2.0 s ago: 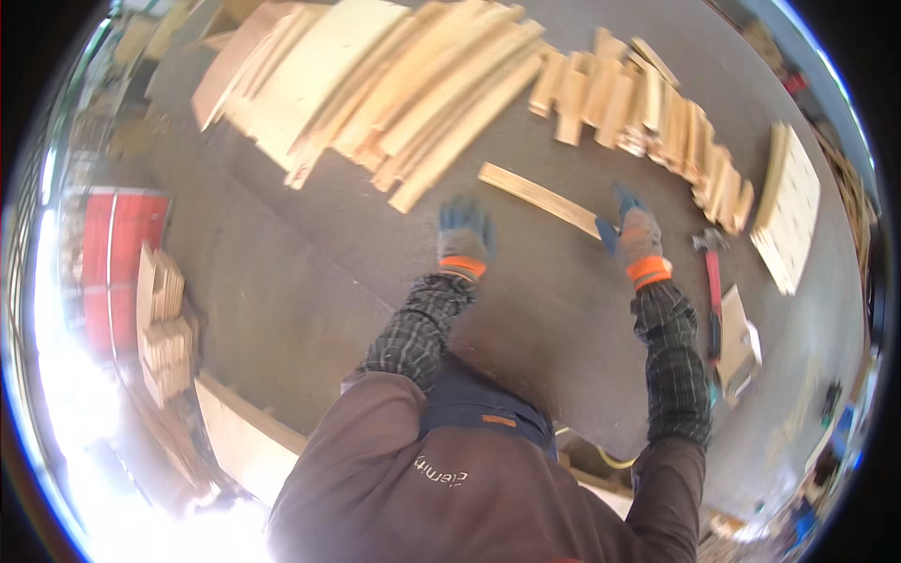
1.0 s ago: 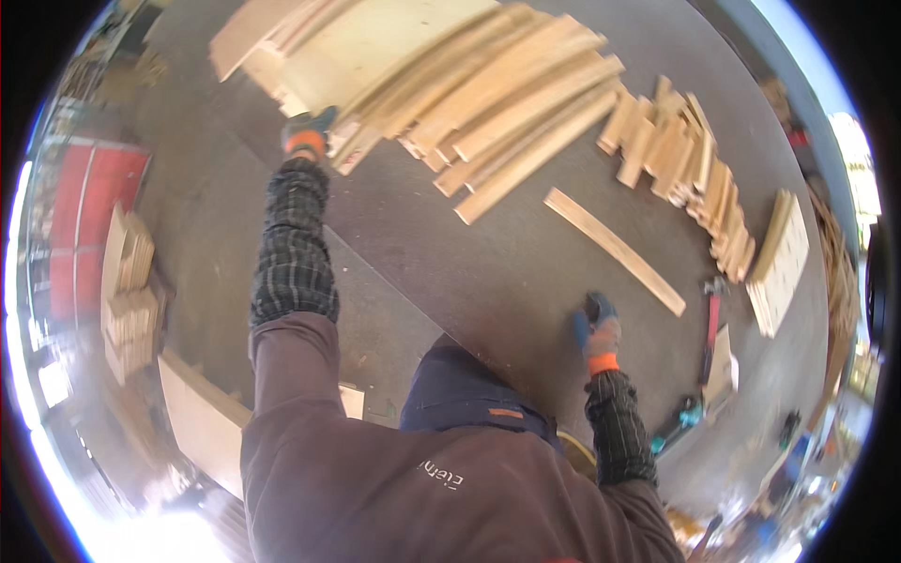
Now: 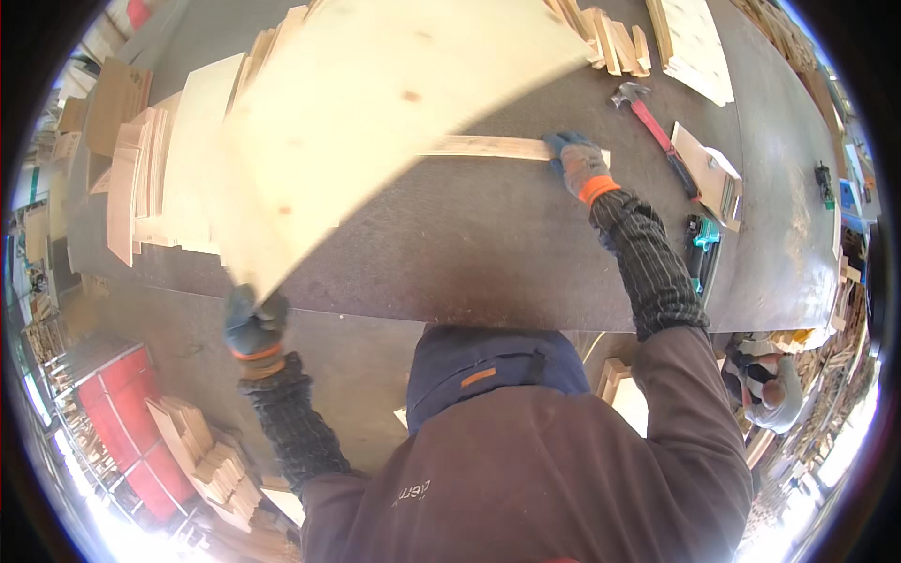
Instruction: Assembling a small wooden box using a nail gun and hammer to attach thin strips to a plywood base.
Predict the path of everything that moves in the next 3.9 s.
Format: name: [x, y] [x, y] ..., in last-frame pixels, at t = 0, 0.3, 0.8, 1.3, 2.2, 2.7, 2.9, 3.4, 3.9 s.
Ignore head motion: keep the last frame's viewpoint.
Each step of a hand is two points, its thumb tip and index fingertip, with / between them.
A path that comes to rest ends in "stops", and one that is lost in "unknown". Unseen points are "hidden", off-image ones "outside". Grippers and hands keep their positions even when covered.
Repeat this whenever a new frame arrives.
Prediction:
rectangular plywood panel: [366, 106] [485, 156] [473, 122] [496, 133] [535, 176] [530, 172] [527, 175] [523, 174] [532, 177]
long wooden strip: [500, 146] [502, 203] [520, 212] [517, 227] hidden hidden hidden hidden hidden
left hand: [243, 290]/[261, 294] [357, 249]/[370, 256] [360, 240]/[378, 239] [361, 242]/[378, 239] [417, 213]/[404, 203] [424, 219]/[418, 199] [422, 222]/[416, 207] [425, 223]/[420, 209] [591, 243]/[596, 222]
right hand: [561, 158]/[554, 140] [581, 219]/[573, 205] [623, 252]/[626, 226] [628, 251]/[617, 238] [627, 244]/[631, 220] [624, 240]/[622, 226] [625, 237]/[623, 228] [624, 227]/[618, 233] [628, 230]/[617, 240]

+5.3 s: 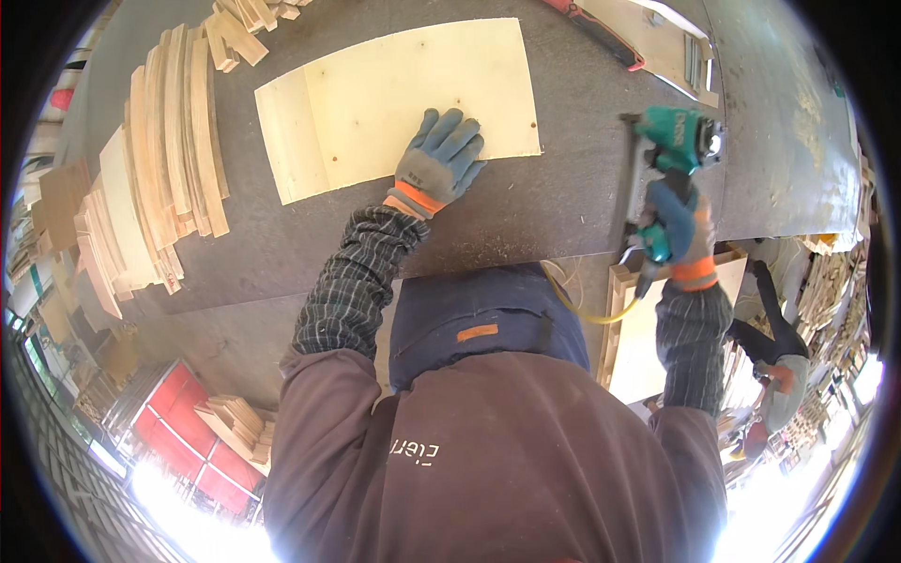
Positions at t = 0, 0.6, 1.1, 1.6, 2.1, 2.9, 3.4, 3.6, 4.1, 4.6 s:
teal pneumatic nail gun: [670, 176] [584, 197] [623, 208] [592, 204] [417, 194] [334, 193] [391, 192] [416, 192] [479, 189] [524, 190]
left hand: [481, 162]/[479, 142] [487, 162]/[486, 142] [485, 162]/[483, 141] [391, 183]/[378, 153] [313, 193]/[306, 175] [313, 192]/[306, 179] [314, 192]/[308, 176] [313, 192]/[308, 177] [309, 195]/[303, 179] [305, 197]/[303, 182]
right hand: [651, 193]/[652, 183] [570, 219]/[567, 211] [606, 233]/[606, 215] [576, 230]/[573, 208] [414, 230]/[417, 213] [338, 222]/[337, 205] [388, 220]/[389, 203] [414, 220]/[415, 204] [479, 218]/[480, 207] [521, 218]/[518, 205]

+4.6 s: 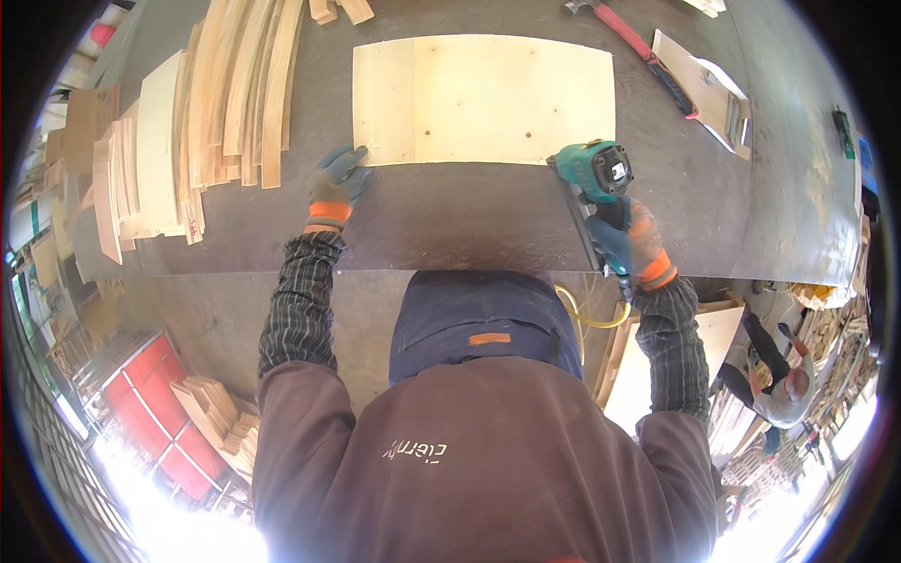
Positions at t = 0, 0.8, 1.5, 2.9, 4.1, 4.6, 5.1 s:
teal pneumatic nail gun: [600, 200] [647, 210] [674, 208] [686, 209] [677, 216] [681, 211] [658, 218]
short wooden strip with dark bark: hidden hidden hidden [336, 127] outside outside hidden
short pale wooden strip: hidden hidden hidden [286, 2] outside [315, 90] [359, 142]
left hand: [369, 169]/[371, 153] [365, 164]/[364, 150] [340, 114]/[324, 106] [314, 148]/[346, 135] [342, 6]/[319, 7] [319, 122]/[339, 102] [374, 162]/[374, 163]
right hand: [598, 222]/[594, 212] [640, 230]/[637, 218] [675, 224]/[674, 227] [687, 227]/[686, 226] [676, 239]/[676, 240] [680, 233]/[679, 234] [534, 203]/[542, 148]

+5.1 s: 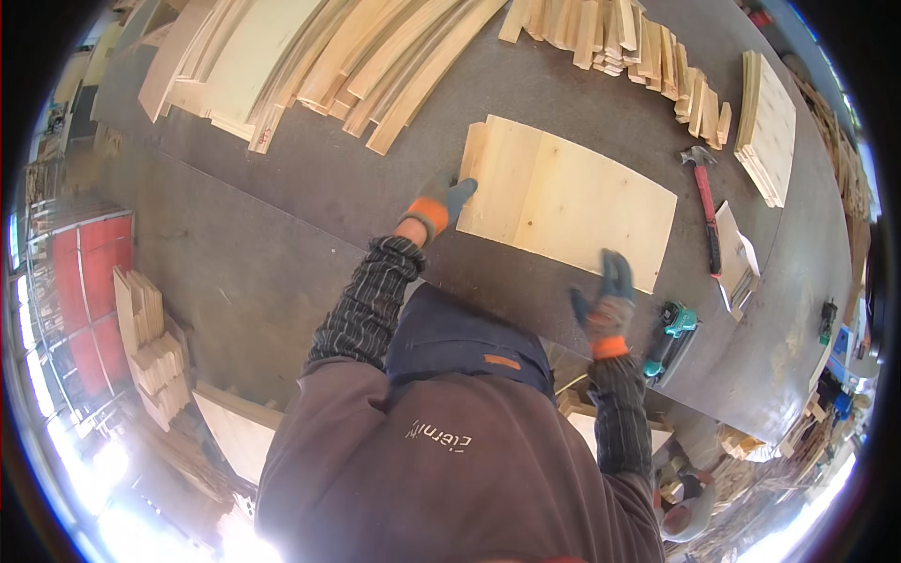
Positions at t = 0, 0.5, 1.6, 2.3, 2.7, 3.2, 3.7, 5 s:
rectangular plywood panel: [570, 200] [588, 200] [591, 210] [589, 217] stops
teal pneumatic nail gun: [670, 339] [670, 339] [670, 339] [670, 339] [670, 339] [670, 339] [670, 339] [597, 296]
short pale wooden strip: [473, 159] [499, 168] [514, 190] [508, 197] [510, 198] [512, 194] [507, 186] [509, 199]
left hand: [473, 183]/[465, 181] [487, 186]/[507, 189] [512, 220]/[532, 230] [503, 228]/[525, 233] [504, 225]/[527, 231] [498, 216]/[522, 232] [528, 208]/[522, 218] [524, 215]/[518, 226]
right hand: [583, 288]/[615, 253] [567, 253]/[576, 214] [567, 268]/[585, 231] [573, 272]/[580, 235] [572, 272]/[580, 236] [575, 272]/[583, 236] [568, 286]/[592, 239] [595, 338]/[576, 311]

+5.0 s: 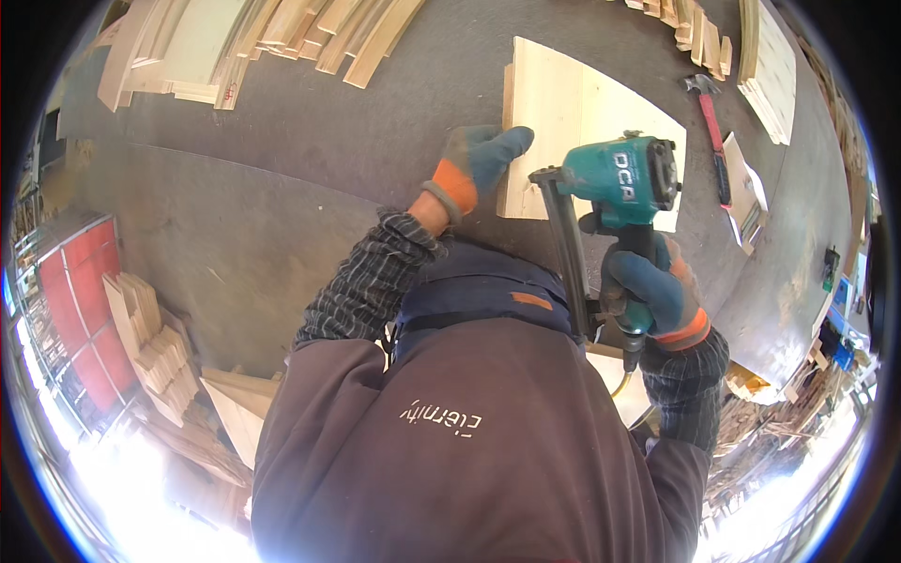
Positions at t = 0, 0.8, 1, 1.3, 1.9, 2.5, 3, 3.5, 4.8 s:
rectangular plywood panel: [591, 137] [589, 139] [588, 152] [591, 162] [590, 160] [595, 158] [592, 153] [548, 162] [568, 169]
teal pneumatic nail gun: [619, 218] [614, 218] [628, 186] [613, 147] [597, 150] [596, 173] [592, 184] [687, 257] [697, 250]
short pale wooden strip: [507, 120] [502, 130] [500, 139] [502, 146] [497, 148] [500, 146] [498, 139] hidden hidden
left hand: [527, 135]/[518, 150] [524, 146]/[519, 164] [525, 157]/[521, 173] [527, 166]/[525, 181] [518, 167]/[522, 177] [524, 197]/[524, 173] [524, 195]/[523, 167] [450, 149]/[454, 149] [630, 53]/[632, 60]
right hand: [626, 264]/[599, 235] [625, 254]/[597, 225] [642, 221]/[612, 195] [622, 176]/[614, 182] [606, 178]/[591, 173] [607, 200]/[584, 195] [604, 213]/[583, 216] [670, 259]/[671, 250] [690, 257]/[710, 246]

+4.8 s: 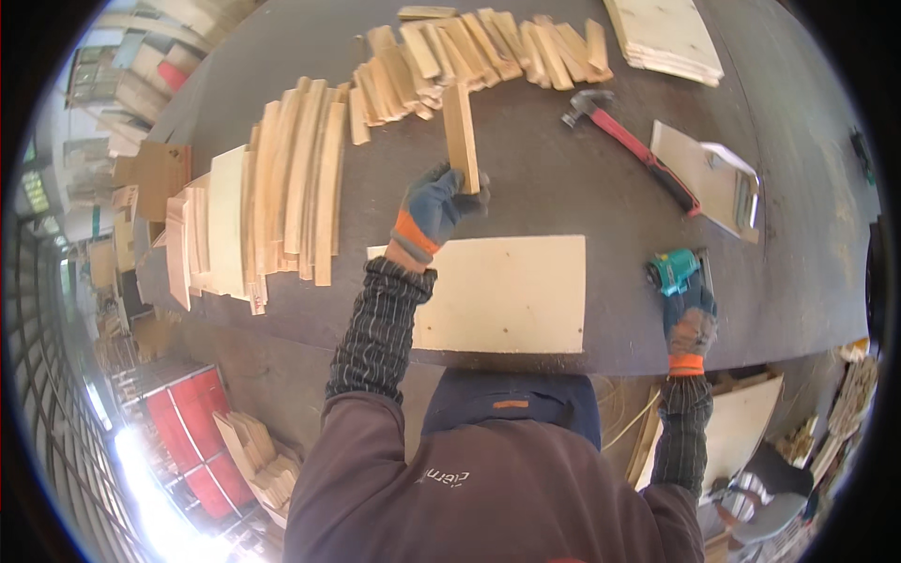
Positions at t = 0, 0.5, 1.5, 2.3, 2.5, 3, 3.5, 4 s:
rectangular plywood panel: [486, 293] [486, 293] [504, 323] [493, 347] [491, 347] [493, 335] [478, 315] [512, 317]
short pale wooden strip: [460, 138] [607, 287] [622, 301] [576, 359] [571, 360] [560, 345] [564, 327] [574, 335]
left hand: [458, 169]/[475, 166] [574, 299]/[581, 309] [582, 259]/[569, 254] [593, 303]/[587, 302] [584, 307]/[586, 302] [583, 305]/[568, 296] [579, 287]/[562, 278] [591, 289]/[576, 281]
right hand: [678, 297]/[696, 271] [610, 301]/[599, 282] [626, 330]/[622, 303] [573, 343]/[574, 335] [563, 338]/[569, 329] [548, 312]/[562, 314] [563, 355]/[553, 346] [574, 358]/[562, 347]

